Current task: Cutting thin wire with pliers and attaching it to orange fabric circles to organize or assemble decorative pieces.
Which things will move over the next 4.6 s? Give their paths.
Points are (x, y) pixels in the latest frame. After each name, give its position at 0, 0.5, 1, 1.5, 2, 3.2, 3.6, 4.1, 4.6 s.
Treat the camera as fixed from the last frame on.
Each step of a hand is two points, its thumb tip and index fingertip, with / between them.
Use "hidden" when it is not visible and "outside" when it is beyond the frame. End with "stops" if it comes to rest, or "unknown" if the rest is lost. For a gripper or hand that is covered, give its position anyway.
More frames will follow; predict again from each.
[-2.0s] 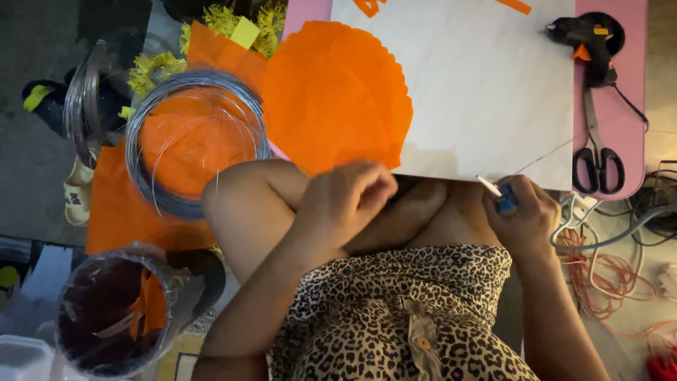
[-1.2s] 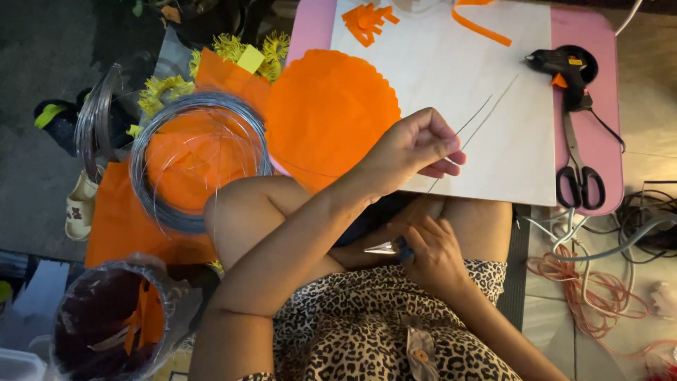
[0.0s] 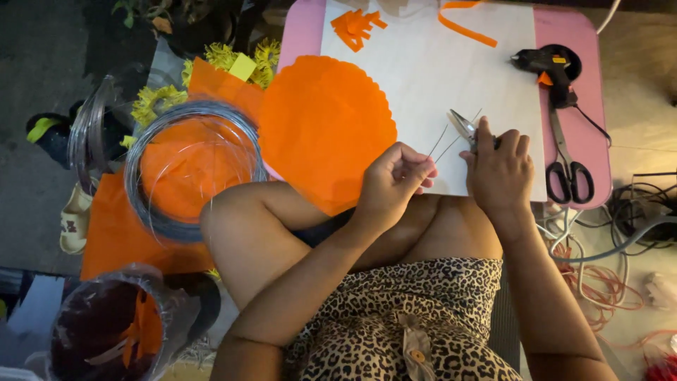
thin wire piece: (444, 151) (452, 158) (443, 166) (441, 176) stops
thin wire piece: (437, 143) (447, 152) (440, 164) (438, 176) stops
left hand: (432, 164)/(427, 163) (439, 172)/(436, 171) (436, 177)/(433, 178) (438, 180)/(436, 182) (436, 183)/(434, 184) stops
right hand: (462, 152)/(486, 121) (467, 152)/(486, 122) (460, 147)/(462, 140) (445, 157)/(451, 149) (453, 156)/(458, 152) (454, 158)/(458, 150) (454, 157)/(456, 157) (453, 156)/(466, 160) (465, 158)/(463, 164)

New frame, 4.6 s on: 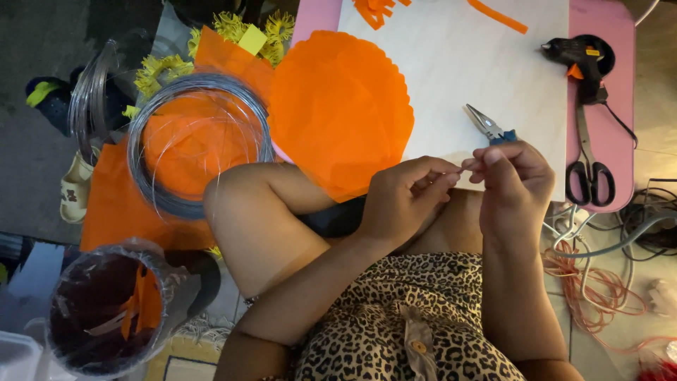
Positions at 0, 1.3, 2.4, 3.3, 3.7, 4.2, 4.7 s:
thin wire piece: (463, 169) (516, 149) (522, 156) (519, 164) (507, 161) (501, 162) (501, 166)
thin wire piece: (461, 169) (485, 154) (523, 155) (531, 162) (529, 160) (528, 163) (523, 167)
left hand: (451, 175)/(457, 172) (432, 165)/(436, 164) (426, 158)/(430, 157) (423, 167)/(434, 176) (414, 172)/(420, 166) (409, 164)/(407, 167) (407, 164)/(406, 169)
right hand: (488, 150)/(485, 157) (511, 141)/(506, 151) (494, 146)/(493, 153) (487, 158)/(491, 162) stops

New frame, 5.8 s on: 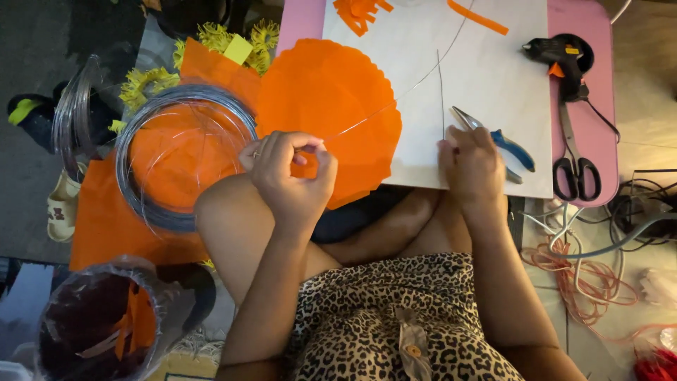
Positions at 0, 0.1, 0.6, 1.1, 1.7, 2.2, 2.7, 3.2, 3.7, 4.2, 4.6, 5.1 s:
blue-handled needle-nose pliers: (493, 140) (475, 127) (500, 129) (501, 158) (420, 201) (390, 183) (374, 160) (379, 147) (389, 154) (403, 165) (419, 168) (455, 181)
thin wire piece: (415, 86) (415, 86) (450, 91) (454, 99) (464, 80) (431, 59) (435, 62) (458, 71) (462, 73) (467, 99) (476, 108) (511, 143)
left hand: (315, 144)/(321, 143) (316, 146)/(321, 146) (342, 148)/(345, 148) (351, 151)/(355, 149) (360, 143)/(360, 139) (358, 132)/(356, 130) (361, 129)/(359, 130) (375, 136)/(371, 135) (375, 143)/(373, 142) (380, 153)/(376, 152) (384, 162)/(380, 158) (313, 159)/(321, 163)
right hand: (449, 142)/(453, 134) (468, 140)/(479, 129) (510, 144)/(508, 130) (523, 158)/(498, 142) (440, 228)/(407, 181) (387, 227)/(381, 172) (371, 198)/(371, 149) (373, 186)/(373, 144) (375, 180)/(385, 158) (389, 177)/(406, 170) (409, 169)/(417, 169) (449, 172)/(464, 171)

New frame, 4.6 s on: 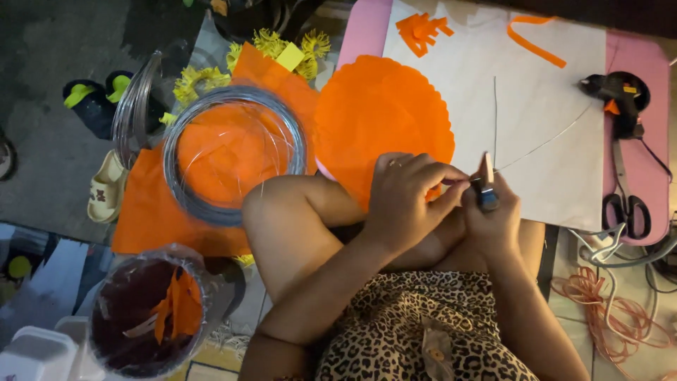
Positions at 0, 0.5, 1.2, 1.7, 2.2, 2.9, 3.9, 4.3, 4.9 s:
blue-handled needle-nose pliers: (487, 190) (517, 214) (561, 254) (494, 278) (478, 268) (468, 280) (598, 143) stops
thin wire piece: (552, 139) (572, 173) (585, 190) (497, 213) (505, 161) (490, 141) (521, 168) (518, 173) (510, 175)
left hand: (460, 183)/(458, 179) (387, 173)/(396, 177) (317, 147)/(315, 143) (427, 157)/(423, 159) (504, 176)/(501, 188) (483, 161)/(481, 169) (502, 189)/(503, 195) (499, 192)/(499, 198) (492, 193)/(493, 199)
right hand: (465, 188)/(472, 190) (502, 195)/(518, 196) (515, 218)/(531, 223) (466, 257)/(466, 239) (460, 261)/(458, 255) (448, 278)/(437, 247) (549, 152)/(563, 137) (544, 142)/(550, 136) (530, 146)/(530, 139)

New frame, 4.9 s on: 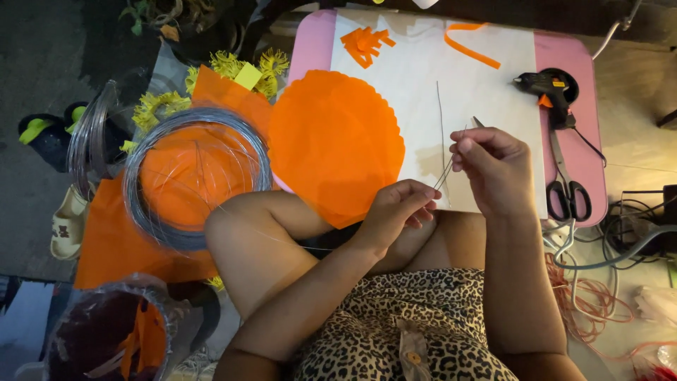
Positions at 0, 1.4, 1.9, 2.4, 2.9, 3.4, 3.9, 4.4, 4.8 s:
thin wire piece: (446, 173) (442, 176) (444, 192) (440, 193) (441, 186) (444, 185) (451, 183) (453, 187) (459, 179)
left hand: (431, 191)/(435, 196) (432, 194)/(434, 191) (430, 205)/(443, 204) (427, 208)/(433, 203) (427, 200)/(429, 187) (426, 196)/(430, 185) (429, 193)/(437, 183) (434, 196)/(444, 188) (433, 200)/(442, 186)
right hand: (461, 143)/(460, 137) (449, 153)/(454, 148) (452, 166)/(454, 161) (449, 173)/(453, 169) (453, 166)/(464, 167) (458, 169)/(471, 174) (461, 179)/(471, 180) (467, 179)/(477, 177) (487, 159)/(499, 166)

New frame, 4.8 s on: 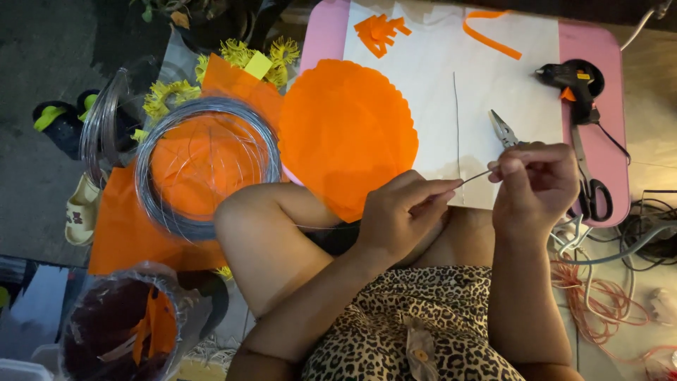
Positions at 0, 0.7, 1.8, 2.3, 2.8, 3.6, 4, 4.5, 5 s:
thin wire piece: (476, 176) (467, 173) (484, 158) (491, 154) (495, 153) (488, 164) (485, 162) (506, 143) (505, 149)
left hand: (448, 196)/(458, 182) (441, 188)/(452, 178) (438, 192)/(447, 179) (435, 197)/(448, 183) (434, 194)/(446, 181) (440, 190)/(443, 188) (437, 190)/(443, 184) (431, 187)/(438, 181) (430, 185)/(439, 179)
right hand: (508, 155)/(519, 163) (479, 157)/(477, 160) (478, 157)/(474, 166) (484, 157)/(476, 161) (456, 171)/(465, 167) (486, 155)/(461, 168) (486, 154)/(460, 164) (494, 147)/(487, 157) (470, 163)/(463, 168)

